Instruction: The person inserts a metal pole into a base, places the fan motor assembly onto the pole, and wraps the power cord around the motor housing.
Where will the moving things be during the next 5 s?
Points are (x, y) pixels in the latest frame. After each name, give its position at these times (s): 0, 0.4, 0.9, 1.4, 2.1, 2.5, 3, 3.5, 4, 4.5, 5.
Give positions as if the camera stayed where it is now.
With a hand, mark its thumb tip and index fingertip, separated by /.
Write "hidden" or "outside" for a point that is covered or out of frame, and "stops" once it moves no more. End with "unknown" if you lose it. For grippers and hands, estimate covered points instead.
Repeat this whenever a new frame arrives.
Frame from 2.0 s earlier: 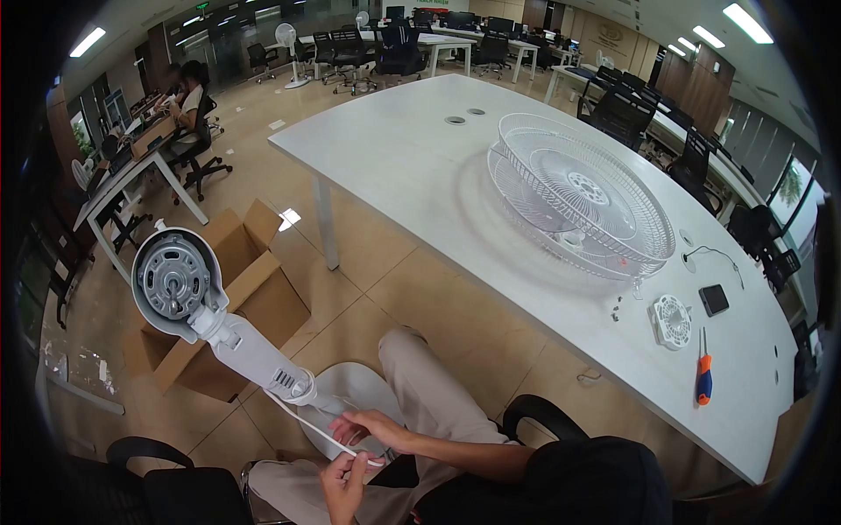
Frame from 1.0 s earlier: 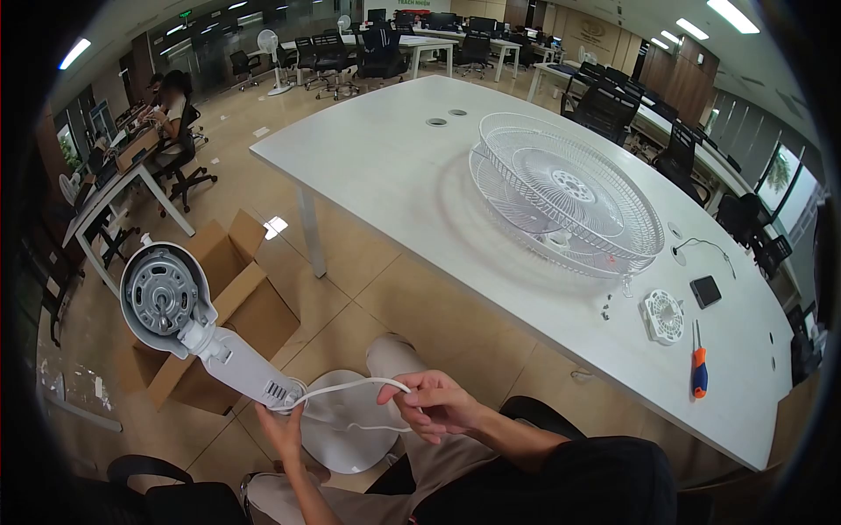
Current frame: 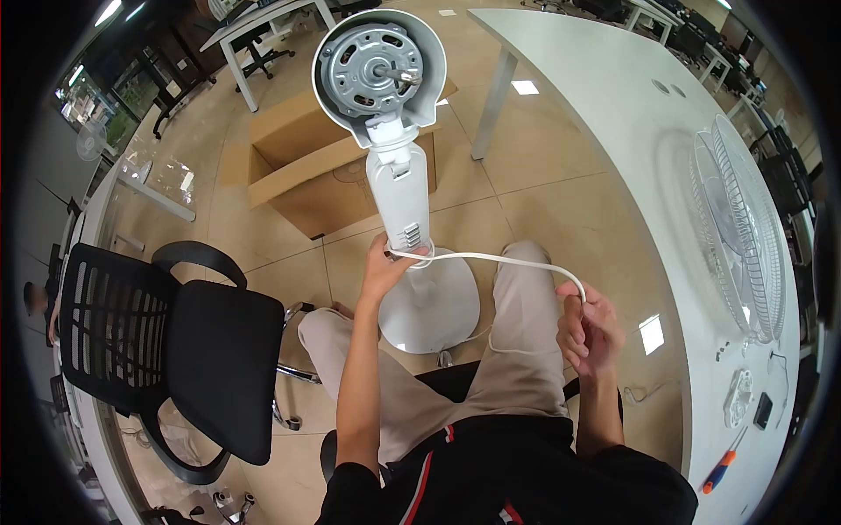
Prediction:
white power cord: (476, 256) (475, 251) (498, 241) (455, 226) (434, 222) (430, 216) (414, 245) (409, 251) (400, 254) (375, 268) (395, 301)
left hand: (424, 253)/(403, 235) (425, 267)/(392, 234) (427, 260)/(399, 231) (381, 242)/(390, 225) (411, 177)/(430, 181) (422, 179)/(433, 180) (380, 184)/(393, 182) (295, 238)/(305, 230) (315, 313)/(332, 297) (352, 337)/(360, 314) (362, 312)/(367, 300)
right hand: (591, 303)/(559, 287) (590, 292)/(561, 277) (593, 252)/(574, 252) (533, 195)/(524, 193) (471, 156)/(462, 156) (457, 143)/(448, 143) (446, 213)/(445, 214) (459, 265)/(455, 264) (381, 323)/(371, 319) (373, 345)/(357, 345) (422, 387)/(418, 396)

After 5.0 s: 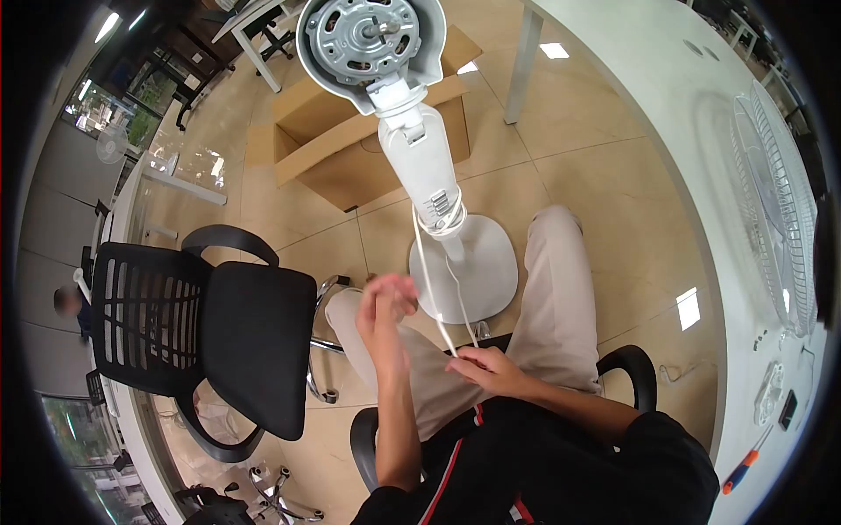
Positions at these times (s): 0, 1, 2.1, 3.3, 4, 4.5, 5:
white power cord: (427, 273) (437, 284) (486, 245) (500, 259) (502, 218) (479, 196) (461, 219)
left hand: (392, 286)/(397, 273) (439, 218)/(433, 194) (425, 236)/(431, 238) (445, 231)/(446, 246) (511, 255)/(516, 252) (419, 169)/(436, 170) (454, 168)/(462, 171)
right hand: (455, 363)/(451, 373) (477, 367)/(455, 374) (555, 283)/(538, 294) (574, 289)/(568, 300) (591, 220)/(577, 217) (532, 153)/(529, 154) (472, 122)/(456, 127)

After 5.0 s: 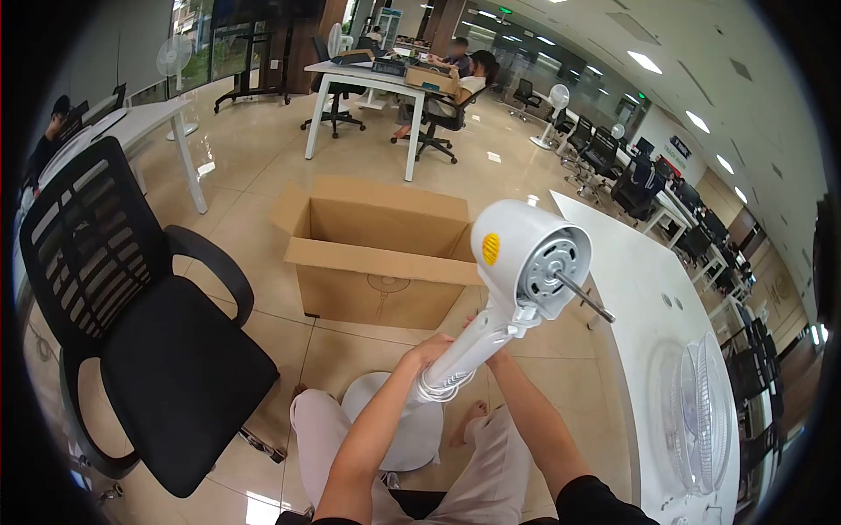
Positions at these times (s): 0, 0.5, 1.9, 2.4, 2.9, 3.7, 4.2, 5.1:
white power cord: (443, 388) (439, 388) (420, 387) (401, 369) (413, 386) (437, 416) (431, 418) (468, 379)
left hand: (463, 349)/(464, 352) (459, 342)/(461, 347) (337, 397)/(342, 395) (337, 402)/(344, 388) (388, 436)/(391, 424) (418, 409)/(409, 398) (419, 374)/(416, 368) (457, 394)/(441, 367)
right hand: (487, 316)/(471, 313) (464, 326)/(455, 324) (460, 390)/(462, 357) (448, 386)/(464, 356) (441, 426)/(446, 408) (450, 479)/(447, 473) (461, 480)/(457, 468) (514, 376)/(516, 373)

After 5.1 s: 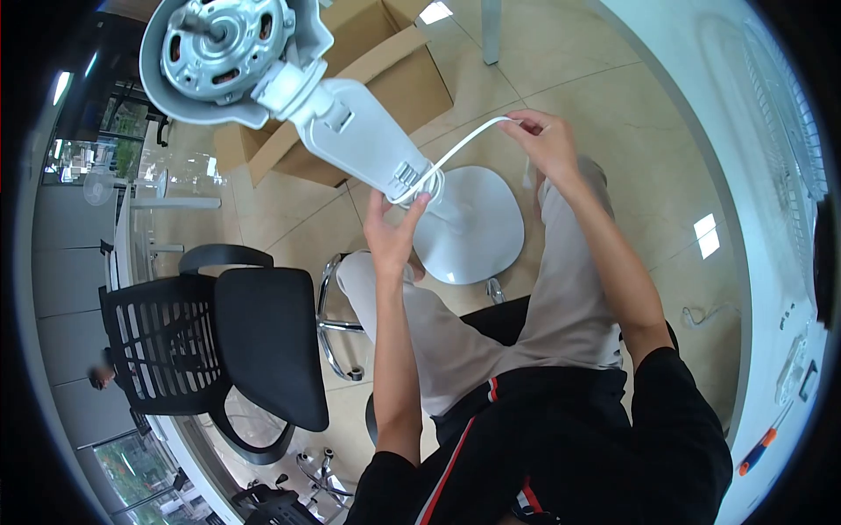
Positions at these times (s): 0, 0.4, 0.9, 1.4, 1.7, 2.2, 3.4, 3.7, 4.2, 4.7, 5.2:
white power cord: (438, 167) (436, 171) (406, 192) (394, 196) (363, 213) (340, 235) (467, 190) (456, 196) (436, 189) (386, 199) (380, 203)
left hand: (426, 198)/(395, 174) (418, 192)/(398, 179) (407, 206)/(366, 180) (338, 184)/(311, 184) (319, 198)/(327, 199) (343, 262)/(361, 265) (434, 206)/(391, 166) (435, 207)/(387, 171) (423, 203)/(369, 174) (416, 213)/(368, 176) (411, 211)/(363, 174)
right hand: (504, 127)/(510, 119) (471, 100)/(467, 100) (423, 100)/(415, 101) (362, 140)/(354, 146) (348, 141)/(347, 145) (453, 187)/(445, 183) (596, 137)/(588, 134) (566, 108)/(563, 102) (452, 34)/(451, 30) (301, 98)/(306, 89) (290, 114)/(290, 109)

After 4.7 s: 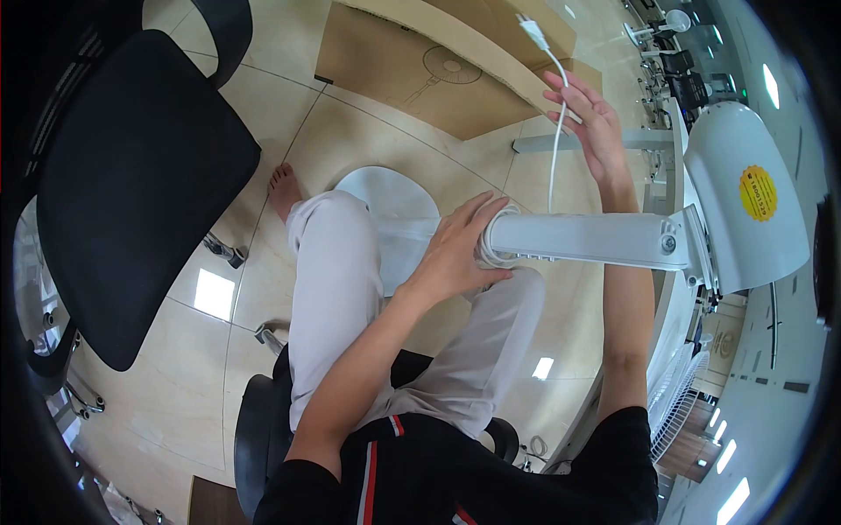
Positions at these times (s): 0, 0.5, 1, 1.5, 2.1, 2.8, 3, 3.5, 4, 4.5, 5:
white power cord: (497, 236) (496, 237) (490, 234) (473, 229) (524, 271) (542, 287) (539, 286) (537, 259) (533, 256) stops
left hand: (506, 278)/(505, 200) (506, 272)/(516, 201) (502, 168)/(496, 127) (498, 160)/(511, 142) (449, 248)/(461, 227) (519, 331)/(540, 311) (511, 337)/(527, 311) (551, 279)/(557, 232) (535, 276)/(536, 235) (539, 264)/(532, 233) (527, 271)/(521, 227)
right hand: (571, 88)/(560, 74) (559, 81)/(543, 62) (520, 92)/(493, 71) (531, 103)/(504, 88) (559, 277)/(550, 266) (513, 352)/(516, 332) (527, 347)/(534, 326) (566, 252)/(551, 246) (545, 248)/(524, 259) (537, 250)/(538, 238) (546, 253)/(544, 245)

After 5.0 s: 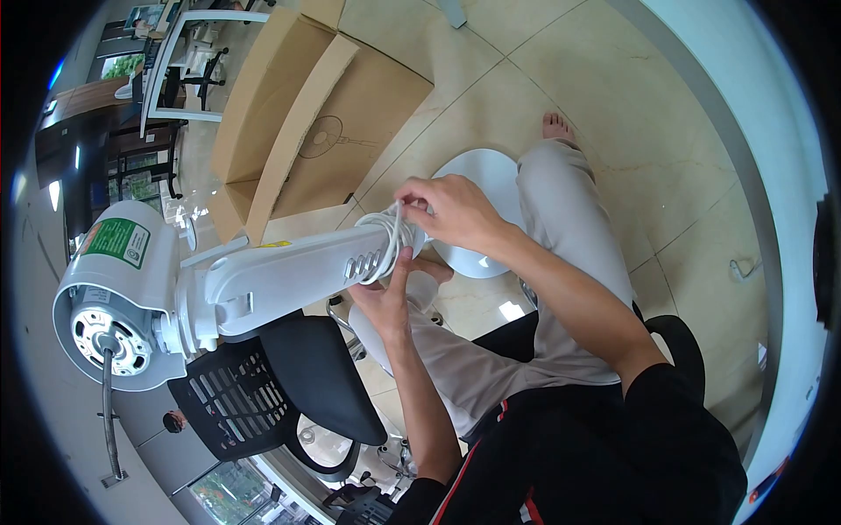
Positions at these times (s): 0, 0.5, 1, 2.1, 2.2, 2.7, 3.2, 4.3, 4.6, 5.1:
white power cord: (390, 241) (390, 243) (392, 243) (379, 225) stops
left hand: (408, 251)/(365, 239) (406, 253)/(368, 238) (407, 252)/(363, 238) (369, 219)/(375, 214) (368, 218)/(375, 214) (368, 212)/(370, 205) (369, 202)/(374, 199) (367, 203)/(376, 199) stops
right hand: (406, 211)/(406, 200) (406, 219)/(403, 210) (393, 213)/(402, 202) (393, 210)/(392, 195) (391, 208)/(390, 193) (390, 202)/(389, 199) (387, 199)/(391, 192) (382, 202)/(386, 194) (382, 201)/(388, 194) (376, 198)/(387, 190)

